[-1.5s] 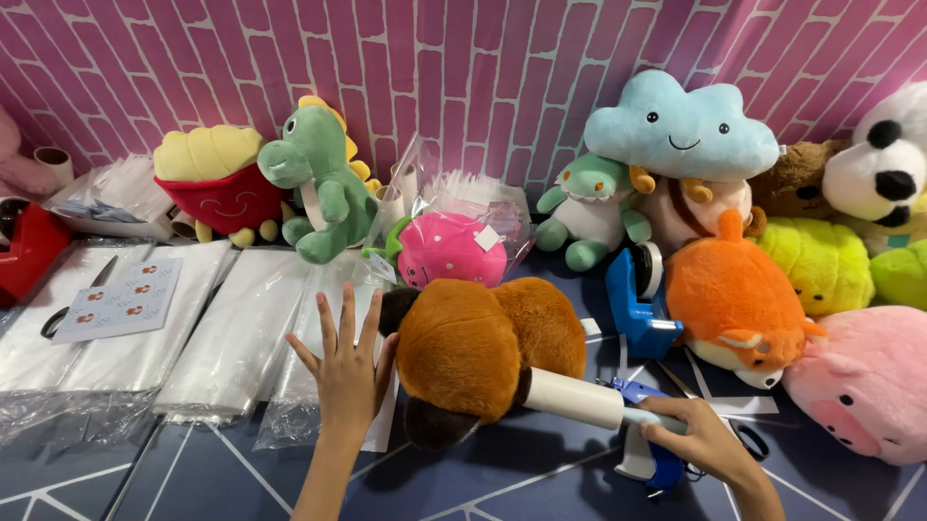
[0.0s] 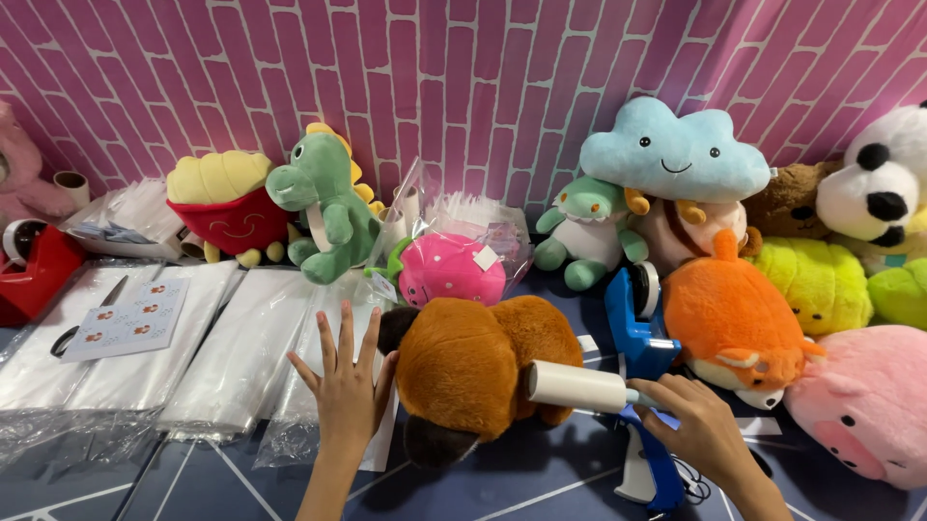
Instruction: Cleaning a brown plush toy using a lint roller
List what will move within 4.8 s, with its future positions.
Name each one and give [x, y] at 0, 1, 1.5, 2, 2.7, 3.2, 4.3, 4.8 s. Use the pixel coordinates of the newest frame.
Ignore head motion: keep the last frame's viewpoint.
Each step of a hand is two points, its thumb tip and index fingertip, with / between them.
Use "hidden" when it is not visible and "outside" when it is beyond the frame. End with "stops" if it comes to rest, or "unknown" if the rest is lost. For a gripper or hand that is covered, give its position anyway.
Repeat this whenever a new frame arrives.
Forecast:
white lint roller with light blue handle: [594, 391] [602, 392] [592, 410] [590, 413] [598, 395] [590, 403] [598, 399] [602, 393]
right hand: [642, 409]/[629, 385] [647, 424]/[643, 398] [635, 432]/[628, 406] [641, 432]/[628, 409] [636, 422]/[632, 398] [635, 429]/[629, 406] [637, 425]/[633, 402] [646, 425]/[641, 401]

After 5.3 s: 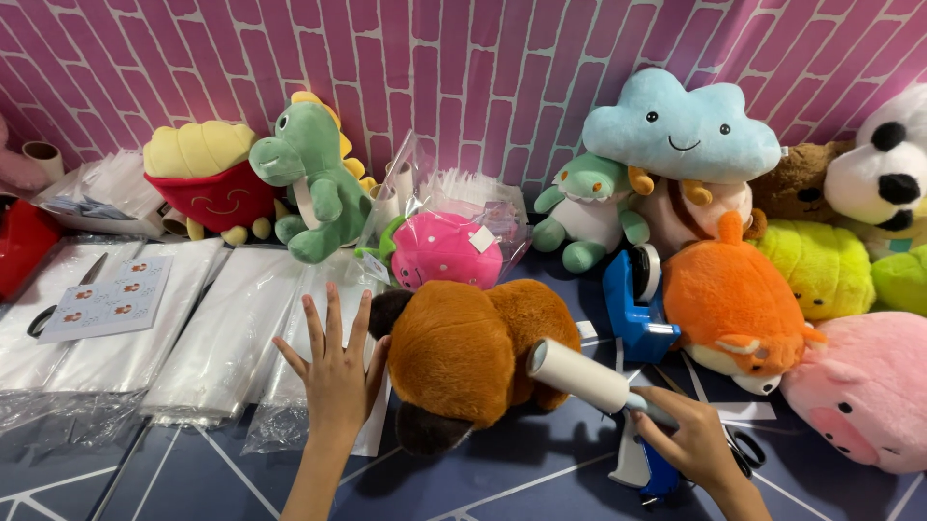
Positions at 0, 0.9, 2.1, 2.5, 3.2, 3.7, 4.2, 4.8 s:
white lint roller with light blue handle: [595, 384] [598, 374] [599, 362] [593, 363] [591, 369] [605, 355] [581, 372] [597, 350]

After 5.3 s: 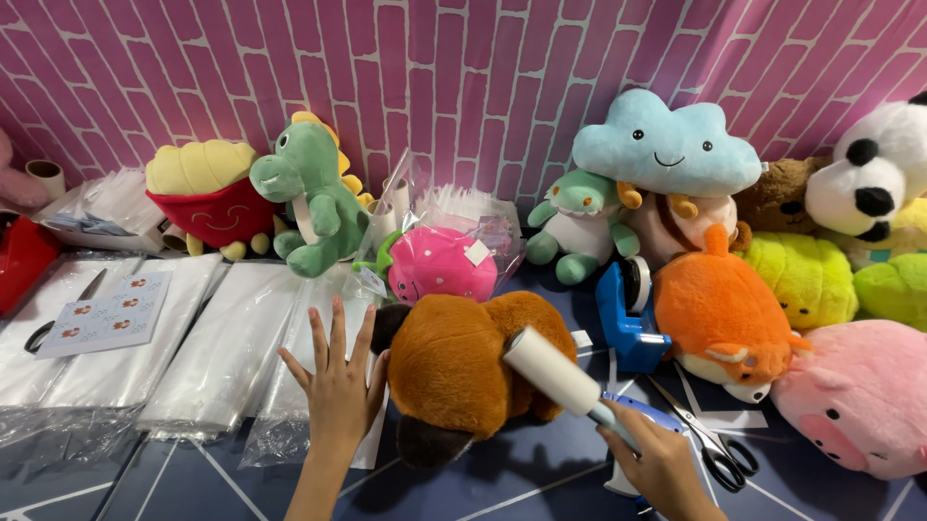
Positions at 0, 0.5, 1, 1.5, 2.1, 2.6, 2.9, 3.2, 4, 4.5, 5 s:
white lint roller with light blue handle: [566, 382] [571, 379] [584, 354] [560, 362] [586, 339] [570, 354] [577, 351] [558, 364] [557, 367] [540, 369] [557, 365]
right hand: [602, 433]/[603, 402] [610, 430]/[612, 395] [613, 413]/[617, 383] [602, 417]/[605, 384] [621, 399]/[624, 371] [605, 414]/[603, 395] [605, 413]/[596, 405] [595, 420]/[574, 412] [589, 432]/[583, 415] [570, 432]/[561, 421] [582, 429]/[573, 416]

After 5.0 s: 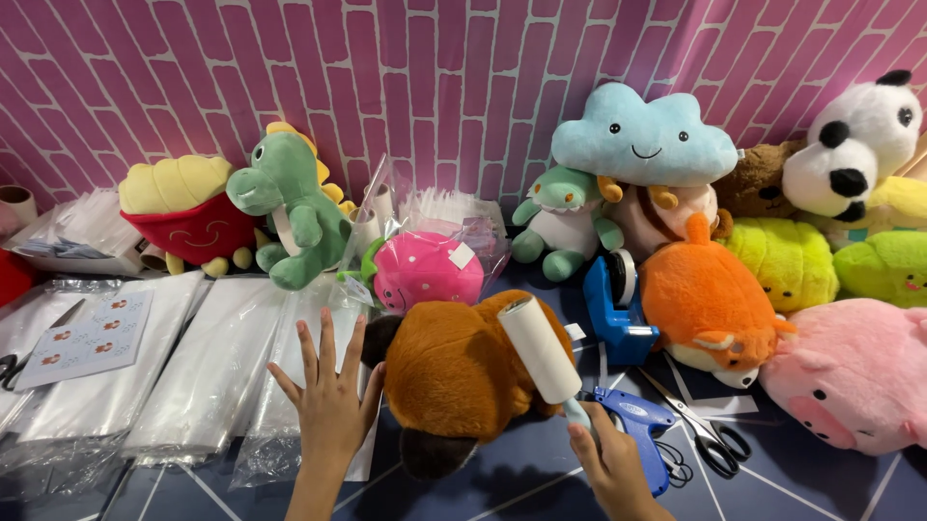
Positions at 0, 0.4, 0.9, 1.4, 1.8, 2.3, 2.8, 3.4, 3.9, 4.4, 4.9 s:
white lint roller with light blue handle: [547, 365] [548, 362] [530, 368] [533, 367] [536, 366] [560, 350] [558, 349] [537, 364] [556, 350] [566, 342] [573, 344]
right hand: [575, 427]/[566, 415] [575, 423]/[561, 412] [563, 429]/[553, 418] [565, 428]/[554, 417] [570, 426]/[557, 411] [587, 414]/[577, 408] [581, 412]/[575, 415] [572, 423]/[562, 416] [580, 412]/[572, 408] [587, 404]/[581, 415] [592, 409]/[571, 397]

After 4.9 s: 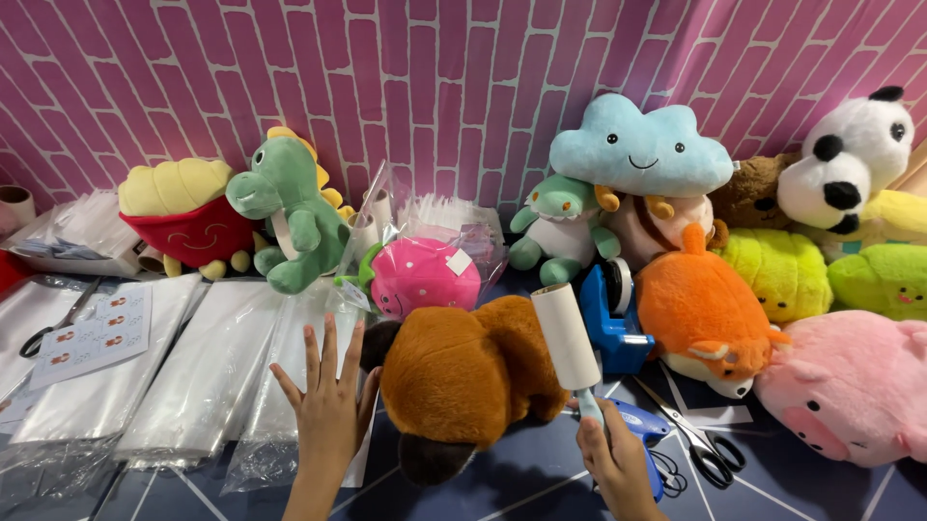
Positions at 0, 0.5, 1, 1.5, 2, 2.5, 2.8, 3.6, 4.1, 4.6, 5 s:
white lint roller with light blue handle: [571, 352] [572, 355] [565, 357] [593, 346] [562, 356] [551, 356] [533, 363] [558, 351] [555, 353] [578, 335] [539, 363]
left hand: [382, 374]/[359, 324] [316, 401]/[359, 325] [327, 391]/[359, 324] [422, 412]/[379, 331] [455, 440]/[424, 354] [466, 434]/[434, 358] [469, 431]/[431, 355] [466, 434]/[441, 360] [466, 440]/[443, 362] [443, 441]/[425, 357] [426, 422]/[406, 339]
right hand: [589, 417]/[568, 405] [589, 420]/[567, 408] [587, 424]/[567, 409] [608, 409]/[589, 394] [590, 423]/[582, 408] [577, 423]/[568, 403] [562, 433]/[555, 406] [581, 422]/[573, 396] [580, 421]/[573, 398] [602, 407]/[596, 381] [569, 425]/[563, 406]

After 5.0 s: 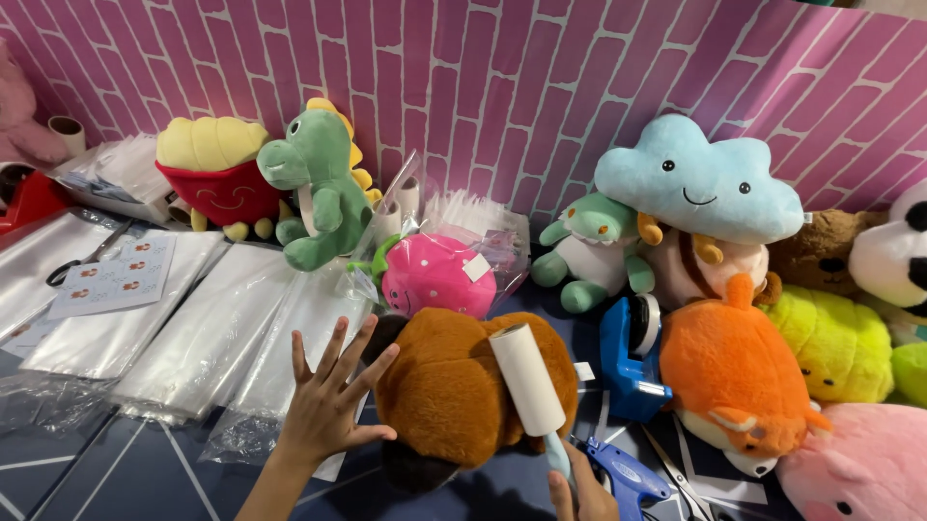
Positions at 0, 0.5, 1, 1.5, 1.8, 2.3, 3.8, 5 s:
white lint roller with light blue handle: [535, 394] [564, 381] [582, 379] [529, 393] [576, 375] [530, 393] [587, 376] [573, 379]
left hand: [400, 440]/[396, 349] [398, 448]/[397, 354] [403, 473]/[409, 370] [406, 464]/[402, 365] [416, 474]/[410, 369] [425, 463]/[410, 368] [410, 446]/[393, 353] [404, 436]/[394, 349]
right hand: [553, 468]/[552, 444] [572, 458]/[571, 436] [588, 462]/[594, 428] [554, 471]/[557, 434] [588, 458]/[593, 424] [555, 474]/[556, 435] [597, 459]/[605, 420] [582, 462]/[589, 422]

